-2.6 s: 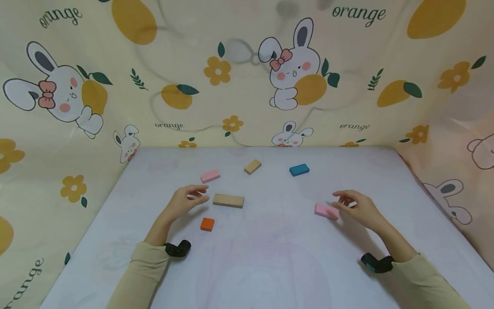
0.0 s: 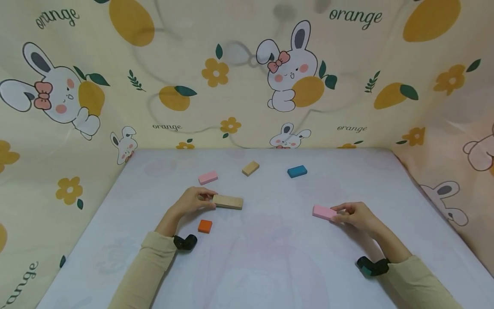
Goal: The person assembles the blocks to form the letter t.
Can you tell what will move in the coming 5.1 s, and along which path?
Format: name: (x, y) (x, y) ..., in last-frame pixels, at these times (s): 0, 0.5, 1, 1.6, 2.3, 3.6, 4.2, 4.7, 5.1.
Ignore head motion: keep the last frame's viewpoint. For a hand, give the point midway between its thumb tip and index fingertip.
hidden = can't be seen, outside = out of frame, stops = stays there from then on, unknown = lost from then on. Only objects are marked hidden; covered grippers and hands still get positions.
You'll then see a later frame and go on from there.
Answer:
long wooden block: (228, 202) (231, 203) (234, 200) (239, 197) (246, 197) (250, 201) stops
left hand: (221, 200) (223, 201) (226, 201) (232, 202) (239, 203) (248, 212) (248, 216) (249, 207) (250, 204)

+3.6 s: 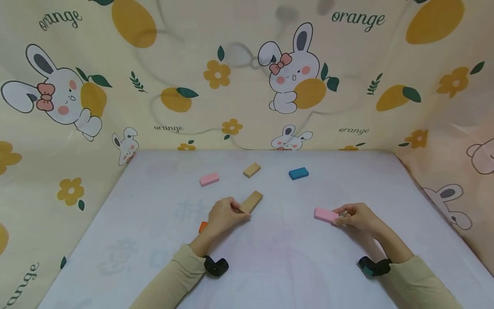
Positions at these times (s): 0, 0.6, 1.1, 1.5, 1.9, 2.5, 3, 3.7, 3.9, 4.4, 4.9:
left hand: (249, 213) (249, 217) (250, 209) (251, 206) (252, 204) (254, 204) (254, 205) (256, 205) (257, 204) (260, 204) (264, 205)

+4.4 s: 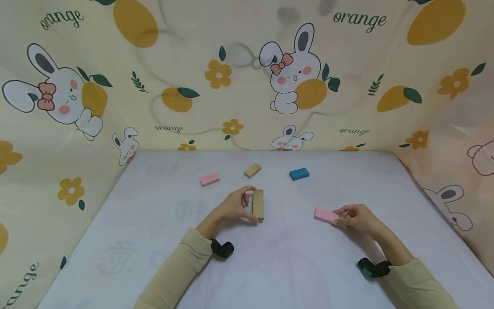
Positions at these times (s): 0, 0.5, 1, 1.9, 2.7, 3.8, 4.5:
left hand: (261, 204) (264, 205) (266, 206) (268, 210) (264, 211) (272, 228) (272, 229)

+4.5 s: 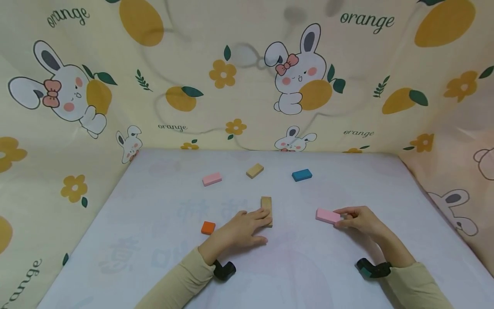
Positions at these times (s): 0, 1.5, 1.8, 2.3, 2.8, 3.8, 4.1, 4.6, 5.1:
pink block: (328, 216) (314, 207) (310, 206) (303, 203) (298, 200) (288, 194) (285, 193) (281, 191) (278, 191)
right hand: (338, 218) (325, 207) (321, 206) (313, 203) (307, 199) (299, 193) (296, 191) (291, 189) (288, 190)

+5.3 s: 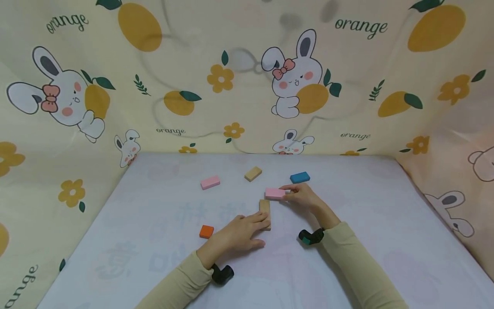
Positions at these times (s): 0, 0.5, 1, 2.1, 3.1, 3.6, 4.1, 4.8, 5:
right hand: (286, 192) (285, 193) (284, 194) (284, 195) (285, 197) (282, 205) (279, 213) (275, 214) (274, 213)

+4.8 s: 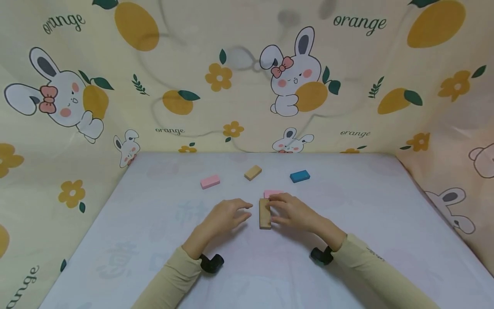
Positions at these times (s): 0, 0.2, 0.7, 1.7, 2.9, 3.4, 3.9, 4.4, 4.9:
left hand: (256, 211) (252, 209) (243, 202) (224, 191) (205, 182) stops

